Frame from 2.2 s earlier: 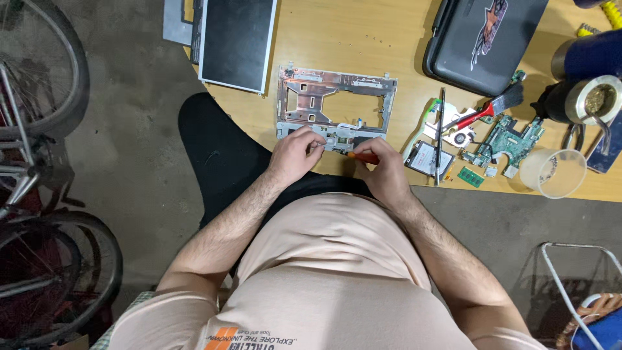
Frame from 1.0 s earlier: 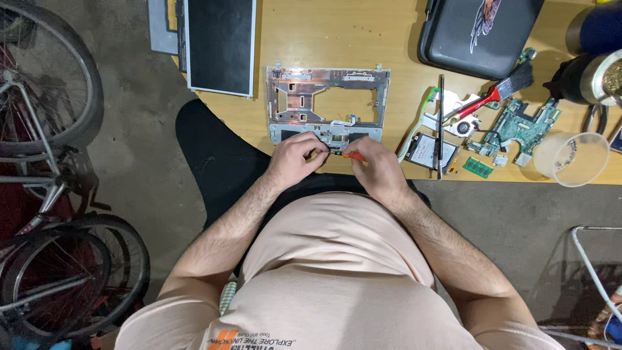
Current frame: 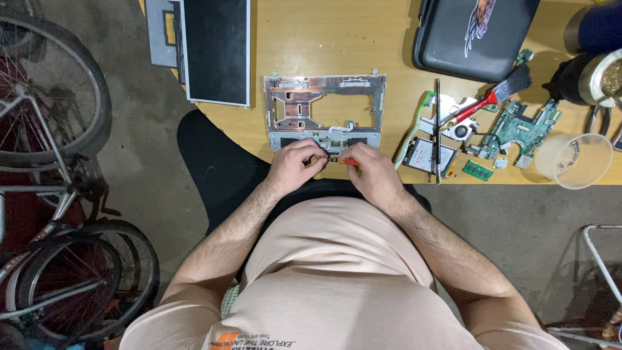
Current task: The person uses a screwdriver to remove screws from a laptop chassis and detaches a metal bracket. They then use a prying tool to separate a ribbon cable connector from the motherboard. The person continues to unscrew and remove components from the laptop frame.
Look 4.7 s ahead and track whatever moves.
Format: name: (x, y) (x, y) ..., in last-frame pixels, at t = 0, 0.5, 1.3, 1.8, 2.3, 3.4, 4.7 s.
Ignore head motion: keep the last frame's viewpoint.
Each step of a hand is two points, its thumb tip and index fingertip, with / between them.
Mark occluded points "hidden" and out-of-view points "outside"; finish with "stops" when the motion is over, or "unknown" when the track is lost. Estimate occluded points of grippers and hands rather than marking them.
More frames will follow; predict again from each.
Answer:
orange-handled screwdriver: (348, 162) (361, 156) (362, 154) (350, 156) (321, 154) (315, 156) hidden
left hand: (324, 160)/(322, 157) (349, 67)/(346, 68) (342, 47)/(341, 48) (295, 136)/(295, 132) (301, 156)/(299, 144) stops
right hand: (349, 165)/(341, 160) (360, 162)/(355, 155) (361, 161)/(357, 154) (345, 159)/(347, 152) (318, 157)/(316, 150) (312, 159)/(309, 155) (298, 160)/(292, 153)

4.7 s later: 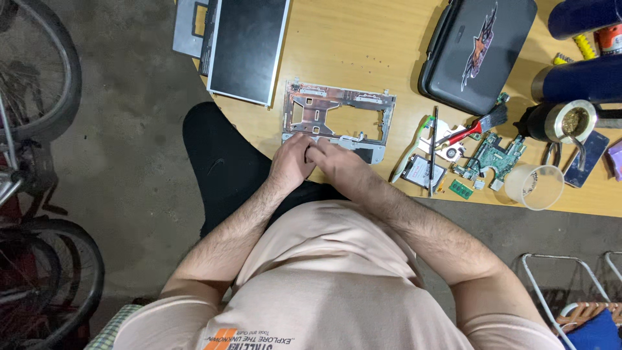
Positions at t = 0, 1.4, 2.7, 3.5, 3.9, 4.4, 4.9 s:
orange-handled screwdriver: hidden hidden (350, 164) (371, 168) (376, 165) stops
left hand: (314, 160)/(313, 148) (316, 157)/(314, 150) (321, 161)/(322, 156) (373, 97)/(372, 97) (376, 76)/(373, 78) (372, 75)/(376, 70) (377, 74)/(379, 70)
right hand: (317, 161)/(313, 154) (326, 157)/(321, 152) (346, 167)/(342, 158) (365, 173)/(365, 161) (372, 171)/(371, 158) (373, 169)/(374, 159) (371, 171)/(372, 163)

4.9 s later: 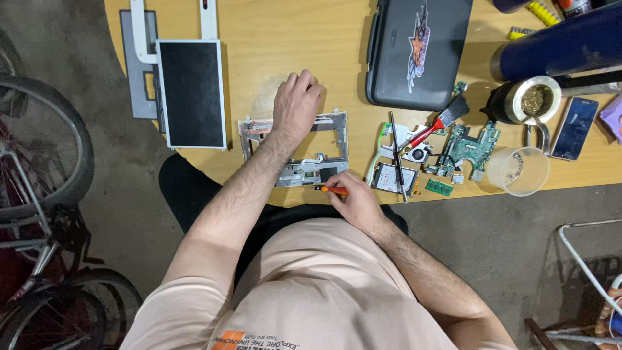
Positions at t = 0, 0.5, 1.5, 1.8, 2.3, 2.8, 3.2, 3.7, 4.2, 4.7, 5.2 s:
orange-handled screwdriver: (333, 190) (338, 185) (335, 183) (302, 185) (283, 185) hidden hidden hidden hidden hidden hidden
left hand: (319, 97)/(318, 94) (322, 94)/(315, 97) (284, 129)/(281, 134) (273, 188)/(272, 180) stops
right hand: (330, 193)/(328, 187) (333, 189)/(331, 182) (328, 189)/(327, 180) (299, 188)/(296, 182) (280, 188)/(278, 186) (278, 189)/(276, 187) (261, 191)/(257, 186) (268, 195)/(269, 186) (278, 194)/(272, 186) (276, 185)/(275, 180) (267, 196)/(267, 182)

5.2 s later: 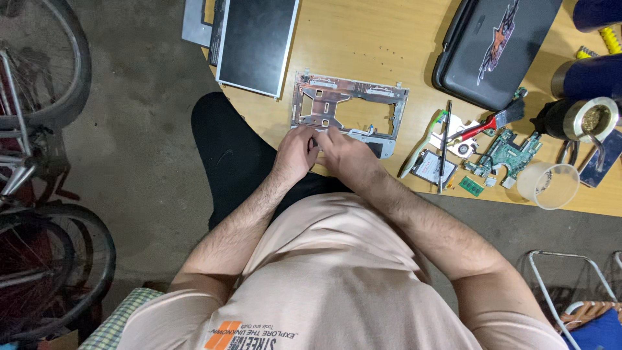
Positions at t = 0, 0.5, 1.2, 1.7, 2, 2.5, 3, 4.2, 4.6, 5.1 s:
orange-handled screwdriver: hidden hidden (362, 159) (352, 161) (351, 162) (372, 169) (390, 167) (369, 179) (396, 162) (414, 123)
left hand: (316, 149)/(317, 140) (316, 150)/(318, 142) (326, 157)/(330, 150) (328, 159)/(333, 153) (330, 160)/(333, 157) (356, 134)/(359, 133) (398, 74)/(398, 73) (349, 171)/(355, 170) (323, 163)/(317, 149) (306, 155)/(304, 141)
right hand: (317, 156)/(322, 141) (325, 154)/(326, 145) (357, 162)/(356, 157) (354, 166)/(354, 165) (355, 165)/(353, 166) (371, 175)/(371, 170) (387, 174)/(390, 169) (364, 181)/(364, 169) (393, 167)/(397, 157) (409, 129)/(415, 121)

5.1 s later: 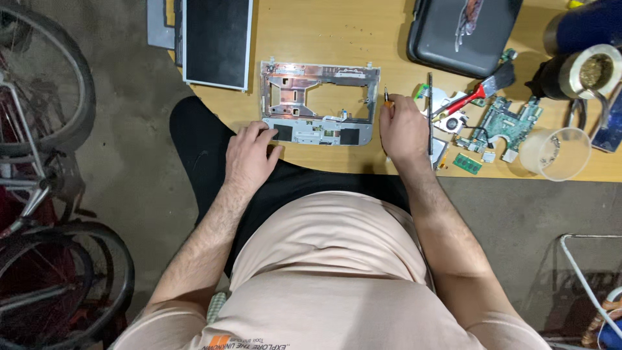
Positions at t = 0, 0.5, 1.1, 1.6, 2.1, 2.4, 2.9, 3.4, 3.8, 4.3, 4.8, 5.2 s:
orange-handled screwdriver: (389, 102) (357, 145) (357, 133) (350, 136) (369, 128) (379, 115) (370, 101) (361, 116) (365, 100) (368, 100) (370, 99) (373, 118)
thin white ribbon cable: hidden hidden hidden (320, 107) (332, 117) (333, 118) (351, 113) (358, 111) (357, 114) stops
left hand: (279, 147)/(274, 133) (319, 146)/(322, 129) (317, 146)/(320, 131) (318, 145)/(320, 131) (316, 151)/(317, 148) (320, 150)/(318, 146) (319, 141)/(318, 143) (319, 141)/(317, 143) (318, 144)/(320, 137) (317, 143)/(320, 119) stops
right hand: (384, 109)/(389, 100) (352, 147)/(351, 138) (352, 132)/(362, 127) (344, 134)/(350, 130) (362, 125)/(378, 110) (372, 112)/(376, 107) (357, 106)/(367, 98) (347, 124)/(352, 117) (355, 103)/(360, 96) (359, 102)/(362, 97) (364, 98)/(365, 95) (367, 132)/(369, 119)

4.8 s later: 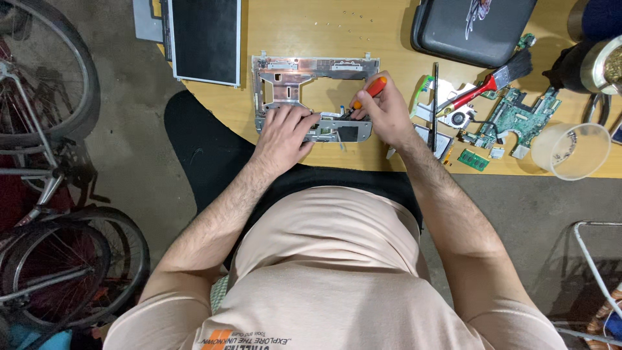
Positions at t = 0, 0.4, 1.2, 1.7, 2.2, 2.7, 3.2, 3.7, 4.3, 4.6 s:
orange-handled screwdriver: (368, 93) (373, 113) (370, 115) (370, 114) (372, 109) (371, 105) (374, 136) (352, 160) (350, 150) (348, 151)
silver metal bracket with black pads: (315, 128) (314, 128) (314, 129) (312, 124) (311, 120) (318, 132) (317, 144) stops
left hand: (310, 142)/(317, 118) (309, 142)/(316, 120) (308, 141)/(316, 119) (307, 135)/(314, 112) (307, 131)/(317, 105) (313, 142)/(318, 115) (306, 148)/(306, 146) (300, 153)/(301, 147) (289, 151)/(285, 124) (298, 150)/(295, 125)
right hand: (362, 93)/(364, 89) (366, 128)/(368, 114) (358, 124)/(360, 120) (360, 122)/(361, 115) (362, 118)/(360, 107) (364, 111)/(363, 105) (368, 148)/(368, 140) (354, 167)/(354, 159) (354, 162)/(350, 145) (353, 161)/(349, 145)

